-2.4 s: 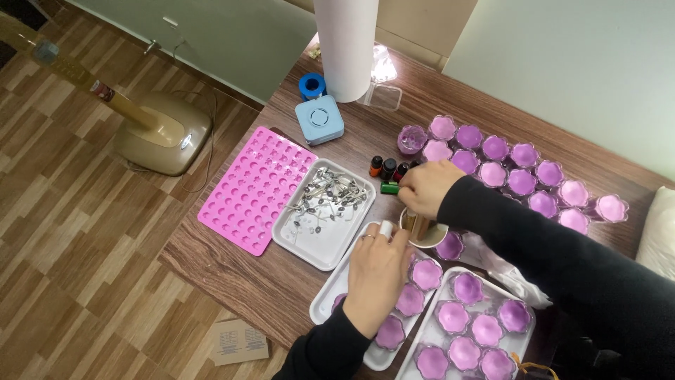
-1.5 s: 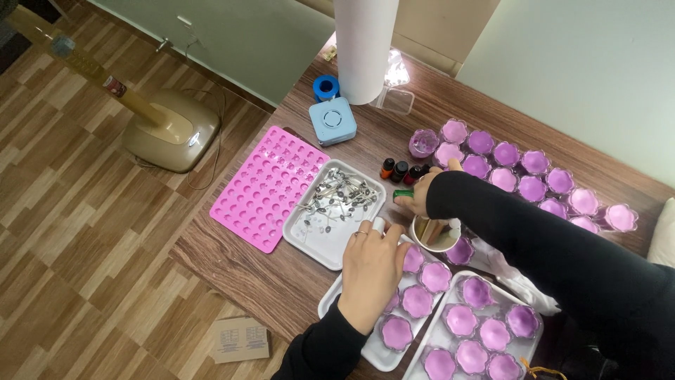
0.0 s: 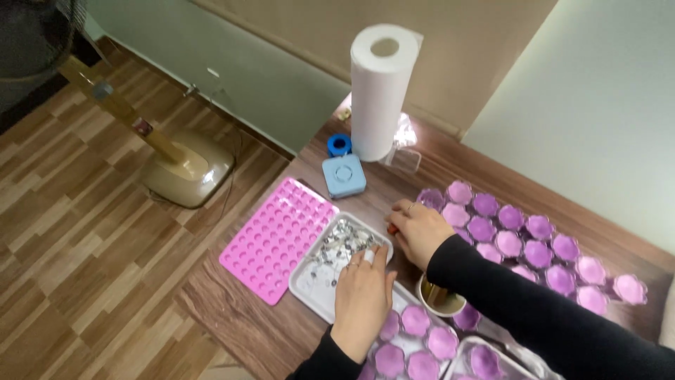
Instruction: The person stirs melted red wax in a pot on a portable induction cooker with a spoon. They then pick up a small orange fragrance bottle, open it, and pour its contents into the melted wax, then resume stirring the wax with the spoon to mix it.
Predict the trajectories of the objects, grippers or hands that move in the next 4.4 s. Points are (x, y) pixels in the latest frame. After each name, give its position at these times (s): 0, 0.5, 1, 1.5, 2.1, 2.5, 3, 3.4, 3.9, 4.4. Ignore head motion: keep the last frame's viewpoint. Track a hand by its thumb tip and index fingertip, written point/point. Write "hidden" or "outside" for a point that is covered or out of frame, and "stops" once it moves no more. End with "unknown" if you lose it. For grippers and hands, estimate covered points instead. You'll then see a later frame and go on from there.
small orange bottle with black cap: (392, 228) (392, 231) (404, 273) outside outside outside outside outside outside outside
left hand: (393, 274)/(383, 246) (390, 269)/(379, 241) (406, 288)/(397, 261) outside outside outside outside outside outside outside
right hand: (397, 233)/(390, 221) (397, 229)/(390, 223) (429, 283)/(424, 259) outside outside outside outside outside outside outside

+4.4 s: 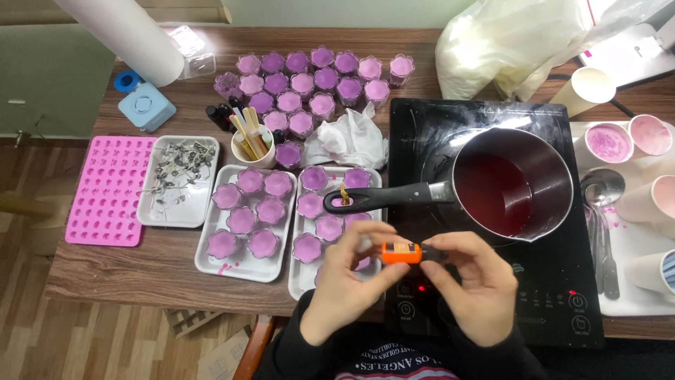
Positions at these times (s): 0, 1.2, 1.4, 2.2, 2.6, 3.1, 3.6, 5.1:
small orange bottle with black cap: (408, 252) (425, 260) (410, 256) (418, 252) (415, 251) (429, 266) (423, 261) (444, 251)
left hand: (406, 267)/(395, 234) (425, 276)/(410, 223) (415, 272)/(398, 223) (418, 269)/(405, 223) (422, 270)/(407, 221) (431, 285)/(424, 243) (424, 277)/(414, 234) (435, 286)/(421, 234)
right hand: (425, 268)/(437, 236) (413, 282)/(422, 249) (427, 281)/(441, 246) (437, 273)/(452, 243) (428, 278)/(435, 243) (443, 273)/(446, 245) (445, 280)/(449, 252) (440, 285)/(466, 224)

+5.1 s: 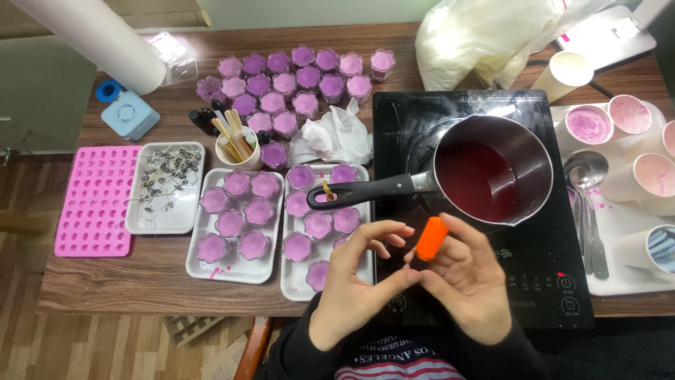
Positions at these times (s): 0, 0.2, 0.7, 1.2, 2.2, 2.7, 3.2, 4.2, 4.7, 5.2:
small orange bottle with black cap: (428, 243) (482, 232) (509, 232) (527, 234) (580, 237) (503, 250) (407, 259) (418, 267) (416, 261) (432, 270)
left hand: (419, 277)/(403, 227) (408, 271)/(392, 226) (395, 259)/(382, 225) (395, 258)/(383, 227) (394, 255)/(385, 229) (394, 255)/(388, 231) (394, 258)/(390, 235) (415, 283)/(410, 254) (408, 274)/(404, 249) (407, 271)/(415, 267)
right hand: (425, 277)/(448, 215) (457, 254)/(502, 211) (469, 247)/(527, 217) (479, 246)/(543, 222) (516, 243)/(597, 228) (488, 280)/(541, 244) (420, 285)/(425, 244) (440, 257)/(435, 251) (428, 277)/(427, 246) (437, 286)/(445, 238)

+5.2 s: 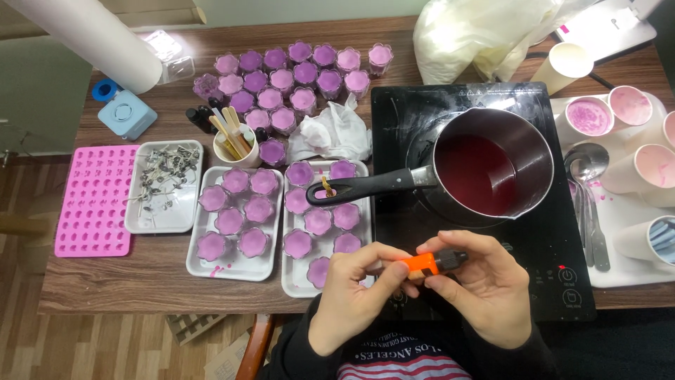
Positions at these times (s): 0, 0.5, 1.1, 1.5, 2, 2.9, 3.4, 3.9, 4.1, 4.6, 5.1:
small orange bottle with black cap: (430, 264) (418, 271) (443, 269) (440, 267) (414, 248) (444, 249) (488, 237) (477, 239) (528, 239) (624, 260) (428, 258)
left hand: (405, 265)/(412, 261) (406, 273)/(403, 267) (416, 290)/(409, 267) (427, 301)/(414, 271) (411, 254)/(413, 223) (399, 252)/(399, 222) (398, 251)/(395, 222) (400, 252)/(396, 224) (397, 251)/(393, 223) (386, 245)/(381, 218) (390, 247)/(385, 220)
right hand: (435, 280)/(442, 232) (427, 288)/(439, 272) (447, 281)/(478, 240) (455, 274)/(464, 224) (413, 278)/(421, 252) (426, 274)/(428, 249) (505, 258)/(523, 232) (469, 250)/(498, 216) (513, 249)/(548, 211) (569, 257)/(628, 247) (420, 272)/(436, 240)

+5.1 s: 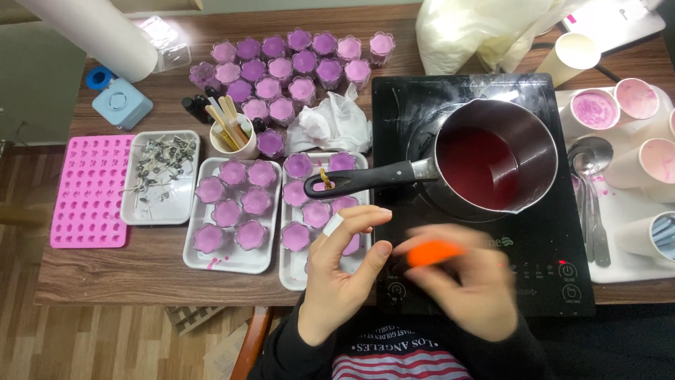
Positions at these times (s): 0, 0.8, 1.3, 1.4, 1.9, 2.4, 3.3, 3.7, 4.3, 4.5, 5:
small orange bottle with black cap: (428, 254) (521, 241) (401, 264) (502, 246) (398, 282) (535, 260) (414, 250) (421, 244) (407, 255) (427, 250) (420, 250)
left hand: (389, 244)/(385, 217) (388, 247)/(385, 220) (387, 247)/(382, 220) (386, 247)/(382, 220) (388, 248)/(384, 221) (398, 250)/(396, 223) (402, 251)/(397, 220) (405, 257)/(401, 223) (392, 250)/(394, 236) (404, 262)/(407, 236) (406, 267)/(378, 209)
right hand: (420, 269)/(436, 236) (507, 258)/(536, 231) (403, 270)/(396, 246) (519, 273)/(505, 238) (403, 291)/(391, 258) (520, 281)/(538, 251) (407, 270)/(406, 226) (423, 259)/(431, 229) (405, 276)/(407, 245) (423, 265)/(431, 233) (426, 266)/(447, 218)

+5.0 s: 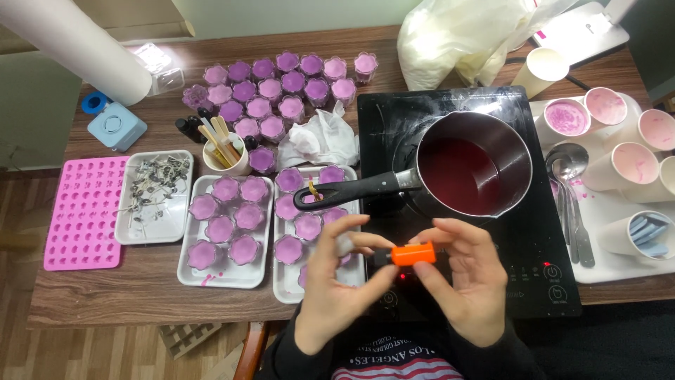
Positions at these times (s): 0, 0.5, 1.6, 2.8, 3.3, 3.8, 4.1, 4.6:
small orange bottle with black cap: (406, 254) (408, 256) (485, 238) (405, 257) (638, 308) (410, 254) (526, 252) (455, 251)
left hand: (393, 271)/(365, 216) (395, 271)/(379, 225) (375, 262)/(351, 216) (359, 252)/(337, 215) (357, 251)/(342, 221) (357, 253)/(344, 223) (359, 252)/(347, 223) (362, 254)/(351, 225)
right hand: (412, 270)/(430, 223) (414, 267)/(441, 222) (463, 246)/(503, 220) (404, 266)/(405, 237) (634, 337)/(634, 295) (400, 264)/(403, 247) (523, 273)/(534, 243) (456, 272)/(464, 246)

